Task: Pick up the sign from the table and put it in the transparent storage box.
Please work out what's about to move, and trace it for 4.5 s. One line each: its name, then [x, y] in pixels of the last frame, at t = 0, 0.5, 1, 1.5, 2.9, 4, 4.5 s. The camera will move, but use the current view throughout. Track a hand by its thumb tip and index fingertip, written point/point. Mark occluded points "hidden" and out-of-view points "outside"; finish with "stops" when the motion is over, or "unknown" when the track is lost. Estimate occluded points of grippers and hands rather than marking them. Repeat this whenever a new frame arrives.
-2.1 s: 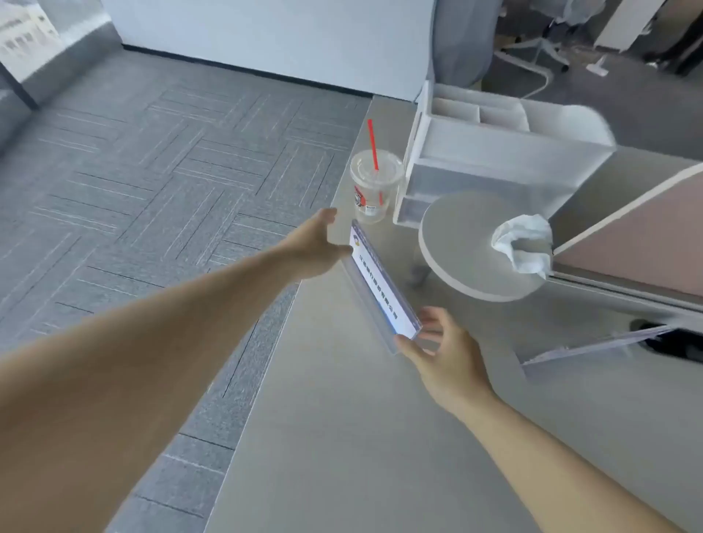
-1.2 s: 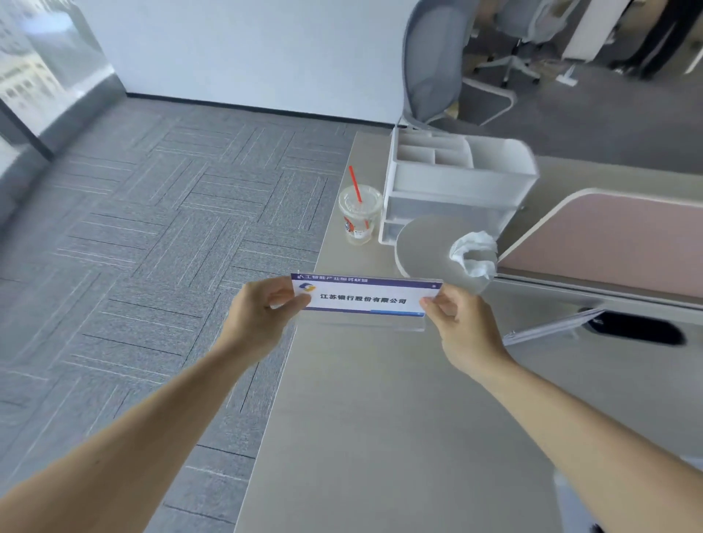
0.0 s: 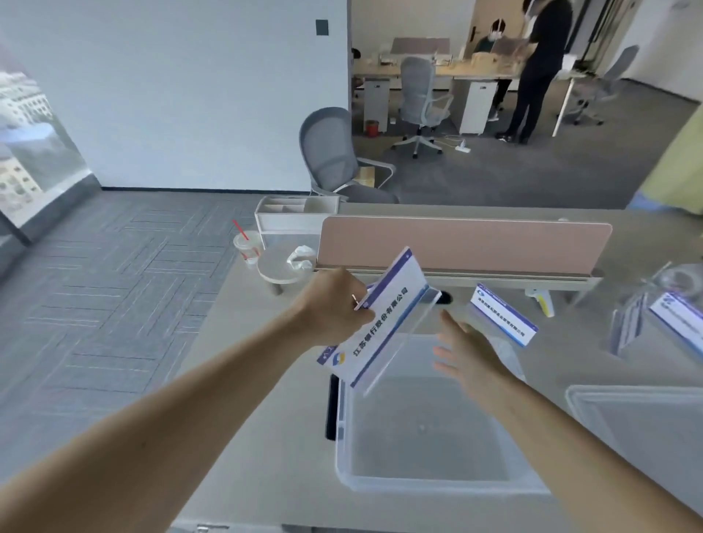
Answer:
acrylic name sign with orange and blue logo: [379, 322] [408, 368] [398, 386] [395, 382] [408, 386] stops
acrylic name sign with purple W logo: [354, 300] [354, 300] [354, 300] [354, 300] [354, 300] [353, 286] [380, 243]
left hand: [365, 313]/[342, 319] [374, 363]/[370, 366] [368, 412]/[375, 417] [361, 424]/[378, 420] [350, 287]/[334, 278] [324, 292]/[324, 291] [345, 243]/[332, 253]
right hand: [440, 307]/[437, 322] [460, 342]/[446, 359] [520, 404]/[525, 367] [527, 406]/[526, 368] [452, 289]/[452, 283] [379, 288]/[377, 288] [410, 243]/[427, 257]

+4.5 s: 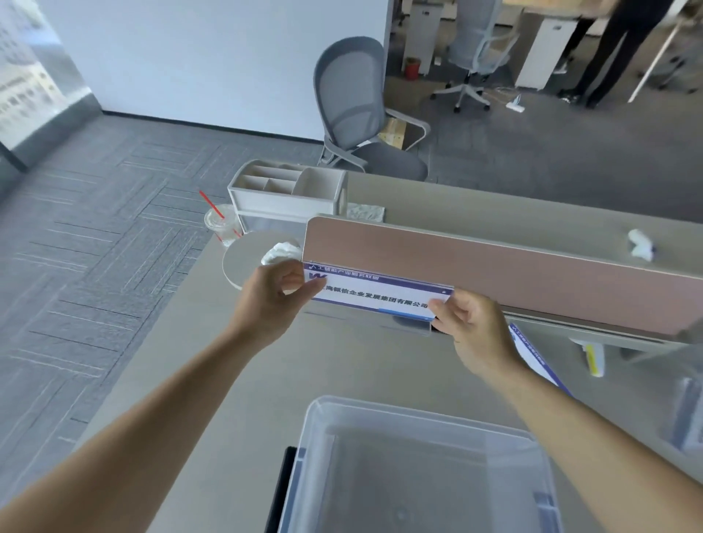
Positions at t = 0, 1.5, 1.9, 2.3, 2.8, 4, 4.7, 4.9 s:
acrylic name sign with purple W logo: [377, 296] [369, 484] [360, 480] [346, 473] [338, 489] stops
acrylic name sign with round blue logo: [536, 360] [536, 360] [536, 360] [536, 360] [536, 360] [536, 360] [554, 371] [584, 358]
left hand: [323, 281]/[299, 297] [370, 529]/outside [357, 530]/outside [345, 524]/outside [381, 484]/[368, 467] [515, 349]/[504, 333] [508, 349]/[509, 349] [522, 339]/[515, 337]
right hand: [426, 298]/[451, 325] outside/[566, 500] outside/[568, 502] outside/[566, 502] outside/[575, 497] [577, 420]/[593, 396] [597, 391]/[595, 395] [639, 377]/[641, 386]

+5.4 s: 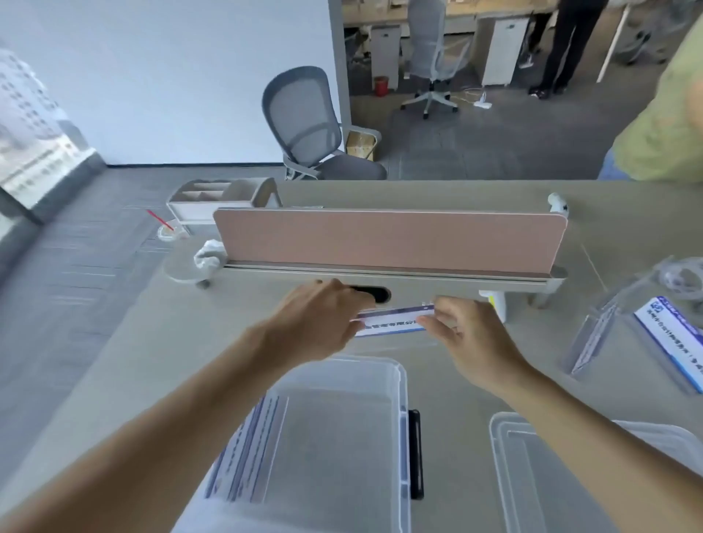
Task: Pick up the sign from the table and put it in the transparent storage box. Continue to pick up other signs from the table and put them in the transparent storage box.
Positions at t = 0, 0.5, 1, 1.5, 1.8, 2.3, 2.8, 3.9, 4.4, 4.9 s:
acrylic name sign with round blue logo: [379, 323] [283, 441] [284, 449] [275, 440] [275, 438] [275, 413] stops
acrylic name sign with dark rectangular logo: [593, 339] [593, 339] [593, 339] [593, 339] [593, 339] [593, 339] [593, 339] [587, 341] [578, 349] [634, 293]
left hand: [368, 321]/[378, 303] [273, 427]/[260, 444] [275, 448]/[274, 462] [264, 441]/[263, 450] [270, 439]/[263, 452] [324, 372]/[313, 357] [497, 345]/[480, 324] [563, 349]/[568, 354] [547, 338]/[545, 344] [617, 276]/[610, 255]
right hand: [422, 315]/[455, 332] [369, 430]/[392, 377] [391, 452]/[395, 397] [394, 459]/[395, 400] [393, 459]/[393, 400] [437, 416]/[438, 372] outside [651, 357]/[650, 340] [634, 350]/[631, 350] outside

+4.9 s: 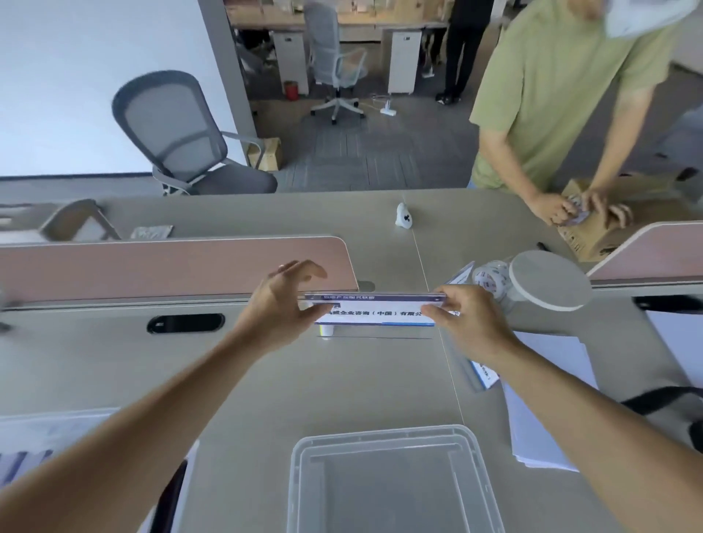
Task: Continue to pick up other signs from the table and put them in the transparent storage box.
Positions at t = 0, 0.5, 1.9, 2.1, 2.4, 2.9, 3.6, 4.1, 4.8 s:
acrylic name sign with dark rectangular logo: [373, 311] [245, 400] outside outside outside outside stops
acrylic name sign with angular blue logo: [482, 370] [482, 370] [482, 370] [482, 370] [482, 370] [482, 370] [482, 370] [482, 370] [462, 363]
left hand: [328, 302]/[326, 280] [239, 371]/[226, 373] [14, 532]/outside outside outside [27, 506]/outside [260, 369]/[255, 341] [417, 373]/[409, 347] [426, 350]/[429, 308]
right hand: [421, 308]/[427, 306] [303, 366]/[314, 343] outside/[101, 525] outside/[100, 527] outside outside/[95, 522] [415, 416]/[432, 420] [516, 384]/[525, 388] [504, 369]/[498, 369]

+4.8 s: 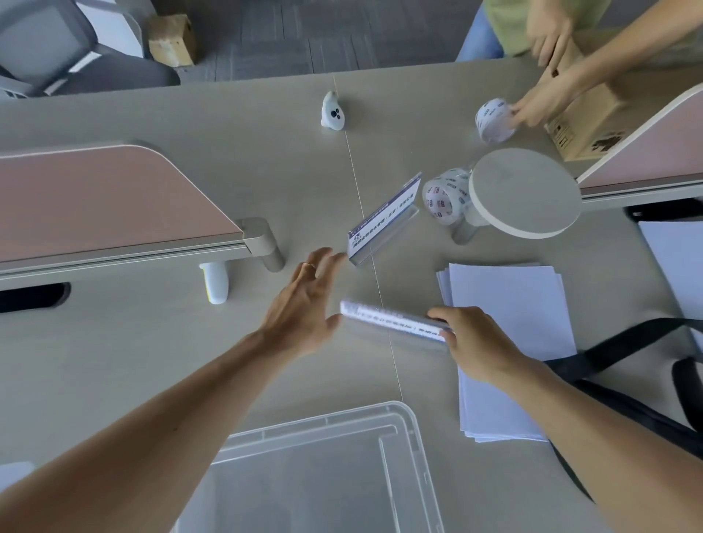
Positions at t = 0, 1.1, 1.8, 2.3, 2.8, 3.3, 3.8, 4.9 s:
acrylic name sign with angular blue logo: [398, 322] [249, 333] outside outside outside outside outside hidden
left hand: [341, 317]/[343, 255] [149, 356]/[165, 306] unknown
right hand: [452, 329]/[443, 331] [317, 334]/[330, 356] outside outside outside outside outside [221, 502]/[235, 418]

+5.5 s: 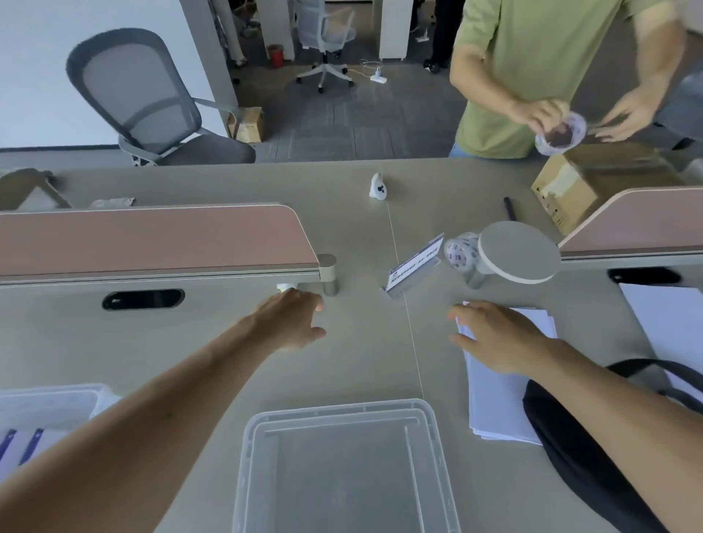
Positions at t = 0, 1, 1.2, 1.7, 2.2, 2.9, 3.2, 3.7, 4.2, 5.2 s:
acrylic name sign with dark square logo: [415, 265] [402, 277] [400, 279] [403, 271] [381, 269] outside outside outside outside outside
left hand: [324, 328]/[319, 305] [372, 284]/[371, 288] [366, 281]/[363, 290] [365, 272]/[367, 278] [321, 273]/[318, 269] outside outside outside [8, 502]/outside [20, 492]/outside
right hand: [456, 332]/[463, 325] [438, 298]/[448, 288] [426, 292]/[430, 277] [432, 271]/[430, 270] [440, 256]/[441, 269] [52, 363]/[111, 320] outside/[10, 383] outside/[7, 459] [26, 515]/[68, 514] [21, 519]/[78, 515]

